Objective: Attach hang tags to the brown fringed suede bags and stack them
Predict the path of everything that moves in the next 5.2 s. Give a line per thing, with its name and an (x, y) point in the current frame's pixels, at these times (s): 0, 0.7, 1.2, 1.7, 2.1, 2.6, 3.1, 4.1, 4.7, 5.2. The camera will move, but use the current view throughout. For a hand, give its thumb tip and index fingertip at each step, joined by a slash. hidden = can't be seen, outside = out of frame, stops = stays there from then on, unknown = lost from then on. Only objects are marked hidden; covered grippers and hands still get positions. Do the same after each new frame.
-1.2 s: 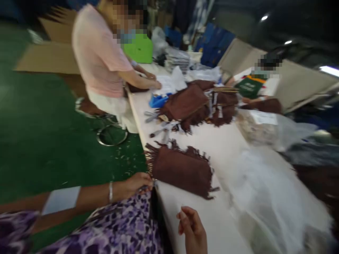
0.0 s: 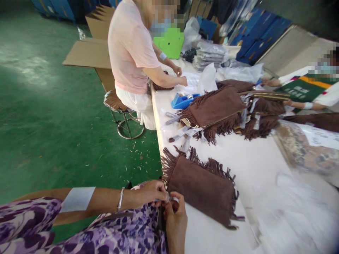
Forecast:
brown fringed suede bag: (201, 189) (198, 186) (200, 187) (202, 189) (203, 189) (201, 190) (204, 187) (209, 162) (216, 167) (218, 167)
narrow translucent plastic sleeve: hidden hidden hidden hidden hidden hidden hidden hidden (282, 252) (272, 253)
right hand: (168, 199)/(170, 196) (169, 203)/(166, 207) unknown

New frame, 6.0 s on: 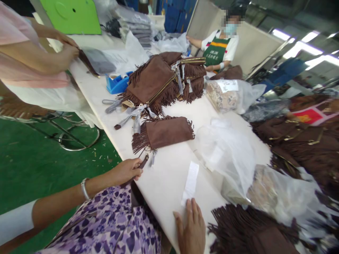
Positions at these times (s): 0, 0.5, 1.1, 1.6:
narrow translucent plastic sleeve: (191, 183) (201, 187) (201, 197) (205, 199)
left hand: (144, 170)/(144, 169) (157, 176)/(147, 176) (211, 201)/(202, 200) (214, 203)/(203, 203)
right hand: (178, 213)/(189, 199) (205, 204)/(203, 204) (211, 223)/(199, 221) (214, 226)/(202, 217)

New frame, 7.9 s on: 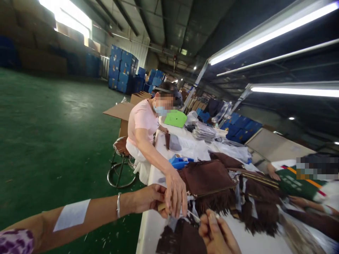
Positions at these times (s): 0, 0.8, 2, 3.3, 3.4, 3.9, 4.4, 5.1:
brown fringed suede bag: (186, 240) (186, 240) outside outside stops
left hand: (171, 200)/(170, 203) (152, 252)/outside outside outside outside outside outside outside
right hand: (209, 219)/(207, 215) outside outside outside outside outside outside outside

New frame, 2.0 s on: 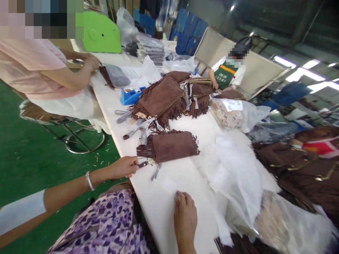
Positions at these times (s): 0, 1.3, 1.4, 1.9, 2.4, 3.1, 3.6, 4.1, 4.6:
narrow translucent plastic sleeve: (172, 188) (147, 199) (142, 200) (117, 206) (105, 199) (100, 198) (91, 201) (94, 191) (98, 187)
left hand: (138, 168)/(137, 169) (152, 195)/(151, 196) (147, 195)/(148, 195) (132, 197)/(127, 202) (100, 200)/(95, 208) (84, 202)/(76, 211) (105, 194)/(105, 196) (99, 187)/(102, 191) (103, 182)/(105, 188)
right hand: (178, 198)/(179, 191) (155, 199)/(159, 190) (153, 195)/(154, 194) (144, 189)/(146, 203) (128, 190)/(134, 200) (122, 190)/(127, 197) (124, 191)/(125, 197) (130, 177)/(127, 175) unknown

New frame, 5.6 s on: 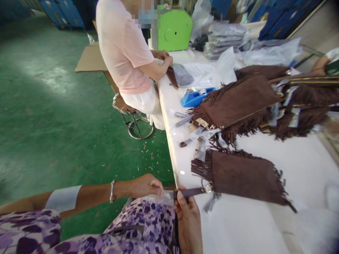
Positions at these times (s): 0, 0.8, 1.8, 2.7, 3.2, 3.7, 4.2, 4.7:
brown fringed suede bag: (244, 177) (243, 178) (234, 183) (230, 186) (230, 188) (231, 187) (228, 187) (228, 186)
narrow translucent plastic sleeve: (158, 199) (150, 206) (162, 194) (168, 203) (180, 197) (165, 202) stops
left hand: (165, 194)/(162, 199) (170, 197)/(167, 201) (177, 187)/(175, 190) (183, 192)/(181, 192) (186, 188)/(185, 188) (176, 194)/(171, 193) (176, 199)/(172, 195) (169, 197)/(171, 196)
right hand: (180, 194)/(182, 187) (174, 196)/(174, 201) (194, 193)/(193, 184) (192, 200)/(187, 188) (190, 199)/(187, 190) (190, 195)/(187, 191) (179, 209)/(177, 208) (172, 204)/(170, 212)

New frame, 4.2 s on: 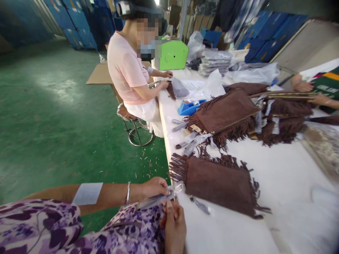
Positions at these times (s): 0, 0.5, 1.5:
left hand: (170, 195)/(167, 193) (165, 194)/(166, 193) (163, 193)/(161, 196)
right hand: (173, 203)/(172, 205) (167, 199)/(165, 208) (161, 202)/(161, 214)

